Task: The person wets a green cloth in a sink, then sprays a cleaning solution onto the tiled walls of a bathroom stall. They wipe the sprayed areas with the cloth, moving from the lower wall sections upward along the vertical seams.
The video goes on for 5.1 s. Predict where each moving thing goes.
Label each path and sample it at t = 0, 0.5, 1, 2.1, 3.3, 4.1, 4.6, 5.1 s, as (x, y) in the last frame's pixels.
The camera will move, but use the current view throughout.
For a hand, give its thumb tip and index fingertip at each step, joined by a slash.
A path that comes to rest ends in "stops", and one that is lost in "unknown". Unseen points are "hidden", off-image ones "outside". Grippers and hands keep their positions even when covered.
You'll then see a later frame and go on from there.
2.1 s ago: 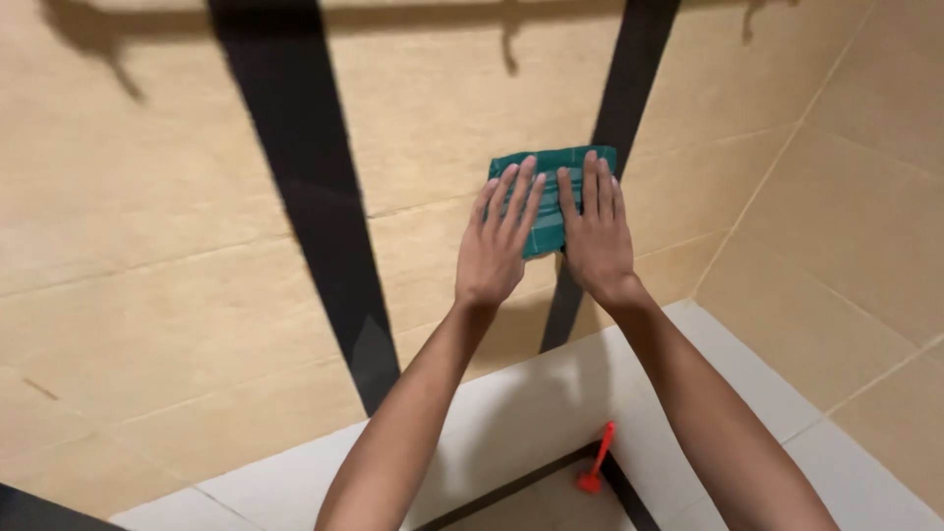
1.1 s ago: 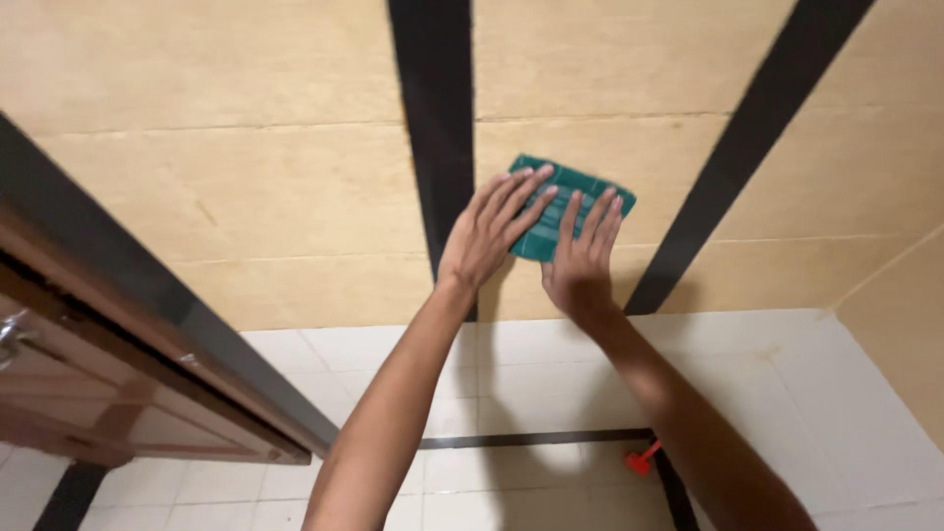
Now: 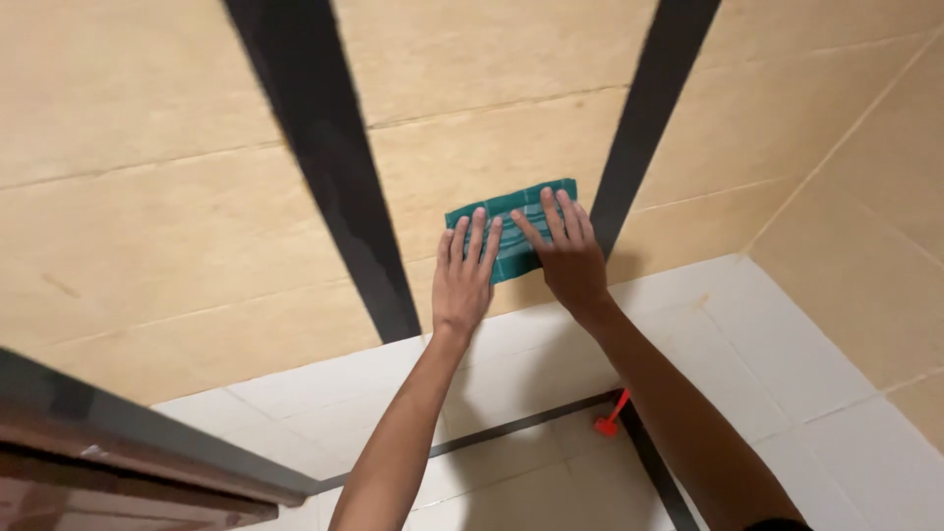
green checked cloth: (512, 229) (647, 141) (811, 79) (688, 192) (665, 125) (816, 85) stops
left hand: (477, 266)/(495, 219) (603, 185)/(635, 125) (759, 114)/(818, 49) (649, 213)/(688, 169) (634, 170)/(655, 103) (791, 129)/(826, 60) stops
right hand: (545, 235)/(516, 208) (681, 162)/(658, 113) (821, 115)/(835, 42) (691, 218)/(698, 169) (706, 144)/(692, 88) (840, 107)/(854, 53) (828, 114)/(848, 59) (828, 116)/(853, 56)

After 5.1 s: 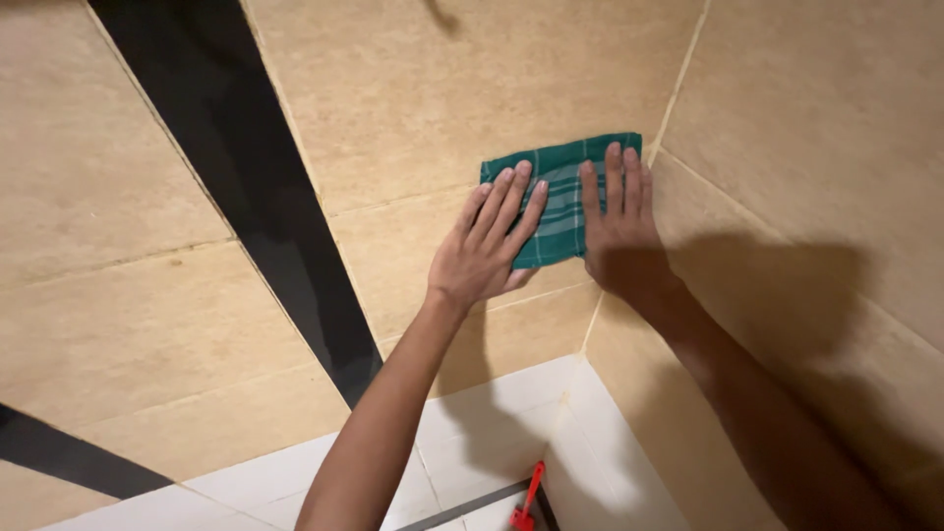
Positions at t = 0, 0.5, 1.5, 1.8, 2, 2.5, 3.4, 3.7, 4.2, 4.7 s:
green checked cloth: (562, 199) (562, 200) (386, 238) (195, 297) (11, 373) outside outside outside outside outside
left hand: (537, 254)/(539, 183) (536, 252)/(538, 182) (333, 278)/(336, 217) (135, 348)/(136, 287) outside outside outside outside outside outside
right hand: (595, 225)/(593, 167) (592, 230)/(592, 166) (412, 294)/(408, 197) (275, 356)/(190, 256) (133, 420)/outside outside outside outside outside outside

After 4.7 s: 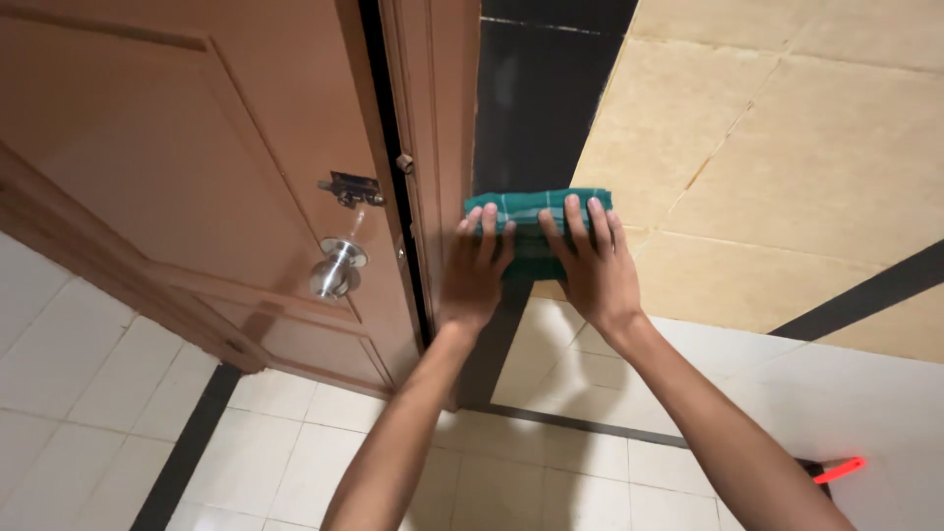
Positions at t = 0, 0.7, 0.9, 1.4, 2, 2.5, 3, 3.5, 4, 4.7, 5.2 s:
green checked cloth: (537, 232) (560, 256) (631, 258) (777, 278) (780, 320) (630, 302) (520, 262) (519, 287) (544, 192) (546, 293) (668, 296)
left hand: (496, 265)/(510, 225) (522, 283)/(535, 247) (581, 280)/(606, 246) (730, 297)/(757, 266) (746, 329)/(766, 313) (580, 320)/(600, 299) (493, 286)/(486, 263) (490, 309)/(492, 289) (493, 217)/(502, 193) (514, 320)/(521, 295) (616, 327)/(637, 300)
right hand: (561, 259)/(545, 215) (600, 274)/(577, 236) (671, 278)/(650, 236) (796, 305)/(794, 259) (755, 348)/(793, 313) (643, 317)/(644, 292) (543, 283)/(525, 254) (551, 302)/(528, 275) (579, 225)/(565, 169) (594, 308)/(553, 282) (732, 316)/(684, 284)

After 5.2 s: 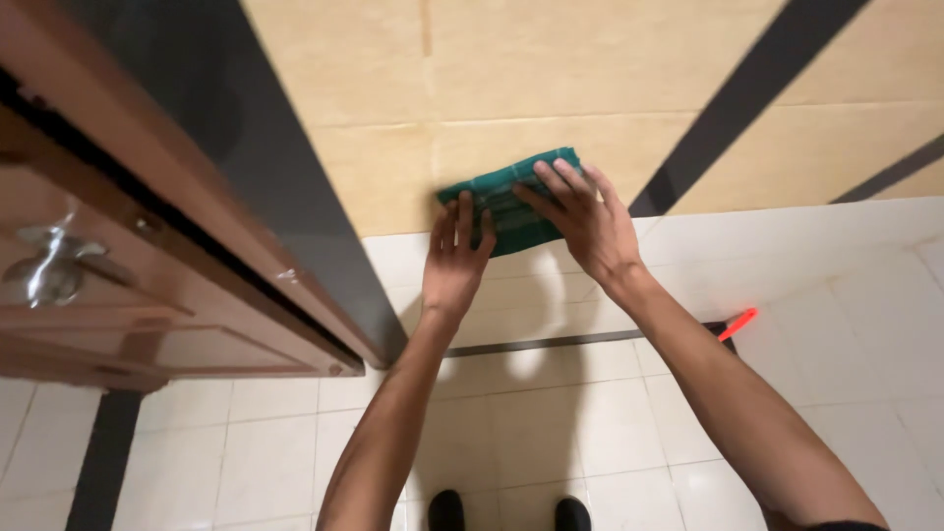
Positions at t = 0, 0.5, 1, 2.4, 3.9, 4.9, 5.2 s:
green checked cloth: (512, 201) (724, 153) (662, 202) (930, 145) (864, 114) outside outside
left hand: (472, 247)/(484, 213) (668, 181)/(692, 159) (614, 239)/(622, 218) (868, 173)/(926, 126) (787, 159)/(832, 113) outside outside
right hand: (577, 207)/(520, 183) (748, 176)/(731, 130) (681, 218)/(675, 185) (934, 164)/outside (916, 133)/(905, 82) outside outside

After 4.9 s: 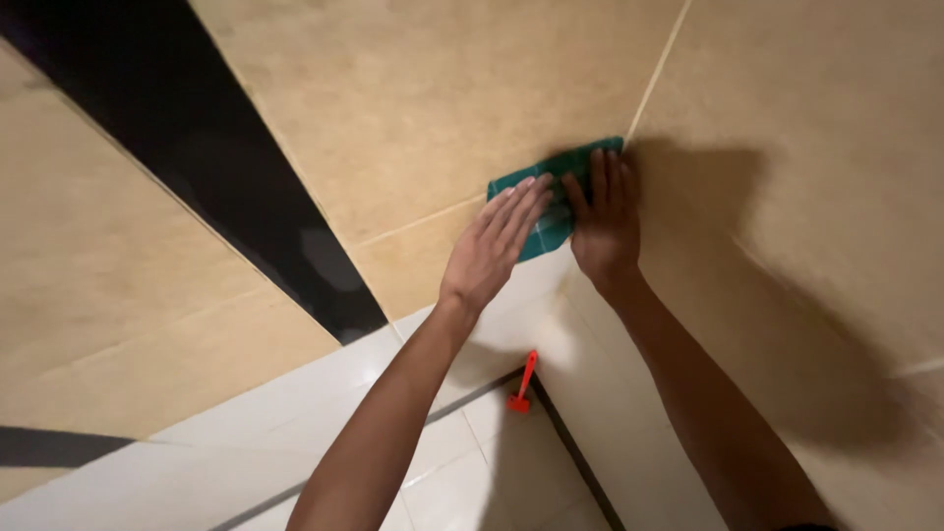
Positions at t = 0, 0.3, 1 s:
green checked cloth: (553, 198) (554, 220) (410, 306)
left hand: (511, 232)/(543, 188) (512, 253)/(546, 214) (367, 345)/(389, 303)
right hand: (576, 205)/(574, 173) (572, 232)/(571, 200) (451, 305)/(419, 279)

